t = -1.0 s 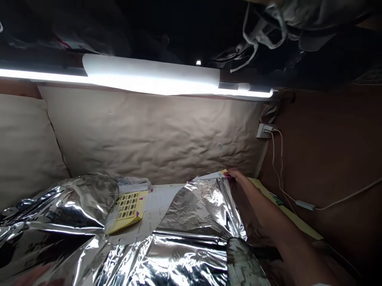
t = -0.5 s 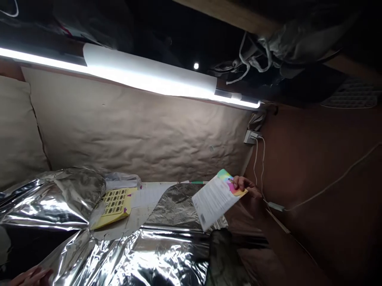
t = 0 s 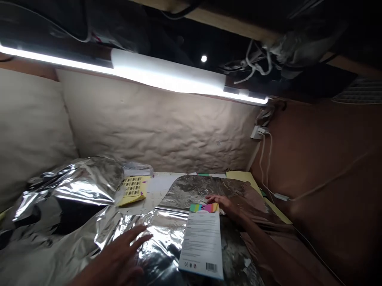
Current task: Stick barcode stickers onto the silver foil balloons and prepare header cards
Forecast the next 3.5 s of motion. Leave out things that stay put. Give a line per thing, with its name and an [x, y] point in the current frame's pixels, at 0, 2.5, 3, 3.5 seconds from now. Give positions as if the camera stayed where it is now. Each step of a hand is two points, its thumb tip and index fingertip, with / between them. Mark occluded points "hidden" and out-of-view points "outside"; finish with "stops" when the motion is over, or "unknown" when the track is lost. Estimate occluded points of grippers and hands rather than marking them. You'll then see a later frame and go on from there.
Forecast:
yellow sticker backing sheet: hidden [182, 222] [178, 224] [174, 226]
white header card with rainbow top: [202, 241] [205, 221] stops
left hand: [133, 269]/[148, 238] [170, 232]/[165, 209] unknown
right hand: [215, 199]/[211, 204] [203, 191]/[200, 193] [213, 178]/[214, 177] [212, 177]/[212, 178]

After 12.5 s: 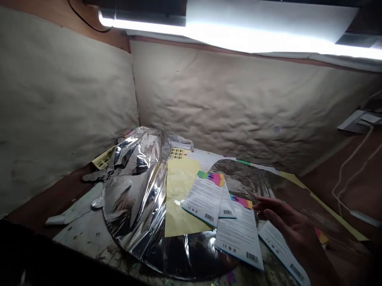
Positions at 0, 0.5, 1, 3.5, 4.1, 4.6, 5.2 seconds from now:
yellow sticker backing sheet: [182, 197] [182, 197] [182, 197] [182, 197] [182, 197] [177, 203] [175, 157]
white header card with rainbow top: [226, 202] [220, 198] [217, 195] [218, 198] [232, 194] [239, 193] [239, 193]
white header card with rainbow top: [204, 197] [205, 198] [193, 220] [188, 222] [195, 238] [199, 240] [192, 224]
right hand: [260, 210]/[253, 200] [216, 197]/[219, 182] [224, 191]/[226, 180] [256, 167]/[255, 164] [234, 177]/[232, 172] [204, 214]/[201, 195] [203, 177]/[201, 173]

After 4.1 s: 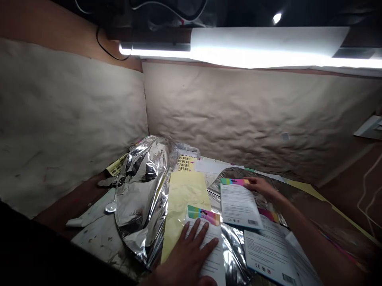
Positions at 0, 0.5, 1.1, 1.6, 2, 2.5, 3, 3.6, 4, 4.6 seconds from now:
yellow sticker backing sheet: [186, 208] [186, 209] [184, 165] [186, 172] [185, 173] [184, 176] [183, 179] [183, 173] [185, 175] [187, 174]
white header card with rainbow top: [240, 203] [248, 202] [248, 202] [248, 202] [248, 202] [248, 202] [248, 202] [248, 202] [244, 200] [242, 200]
white header card with rainbow top: [203, 249] [206, 251] [199, 233] [198, 237] stops
left hand: outside/[220, 239] [176, 203]/[172, 179] [170, 162]/[171, 160] [188, 181]/[188, 183] [187, 181]/[187, 179] [191, 186]/[193, 186] [194, 189]/[196, 189] [182, 177]/[182, 176] [185, 179]/[185, 178] [188, 179]/[185, 179]
right hand: [241, 185]/[239, 180] [211, 223]/[208, 203] [209, 184]/[208, 181] [201, 181]/[199, 182] [203, 180]/[205, 177] [195, 189]/[191, 188] [196, 189]/[193, 189] [212, 205]/[210, 206] [240, 185]/[240, 186] [265, 210]/[265, 216]

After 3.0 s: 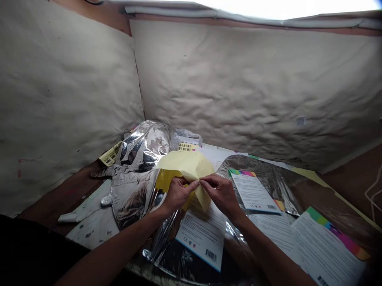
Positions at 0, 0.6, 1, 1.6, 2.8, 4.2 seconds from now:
yellow sticker backing sheet: [186, 170] [187, 163] [188, 166] [190, 165] [205, 177] [205, 177]
white header card with rainbow top: [275, 237] [275, 237] [275, 237] [275, 237] [251, 252] [251, 255]
white header card with rainbow top: [254, 191] [254, 191] [250, 189] [248, 189] [237, 174] [237, 174]
left hand: [200, 182]/[201, 181] [186, 168]/[185, 167] [190, 170]/[188, 168] [192, 170]/[188, 169] [217, 215]/[213, 214] [252, 253]/[249, 221]
right hand: [202, 182]/[198, 181] [219, 197]/[217, 198] [249, 175]/[248, 176] [276, 202]/[275, 207] [261, 222]/[258, 223] [255, 221]/[251, 222]

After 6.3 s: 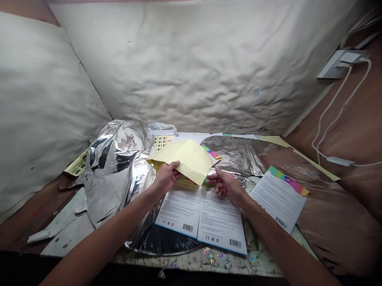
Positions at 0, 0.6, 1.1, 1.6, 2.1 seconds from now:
yellow sticker backing sheet: [184, 159] [190, 164] [187, 165] stops
left hand: [180, 163]/[179, 161] [202, 181]/[202, 174] [201, 182]/[201, 175] [200, 179]/[196, 170] [199, 181]/[197, 176]
right hand: [213, 169]/[210, 179] [211, 174]/[210, 183] [205, 177]/[210, 191] [206, 185]/[201, 181] [207, 181]/[204, 182]

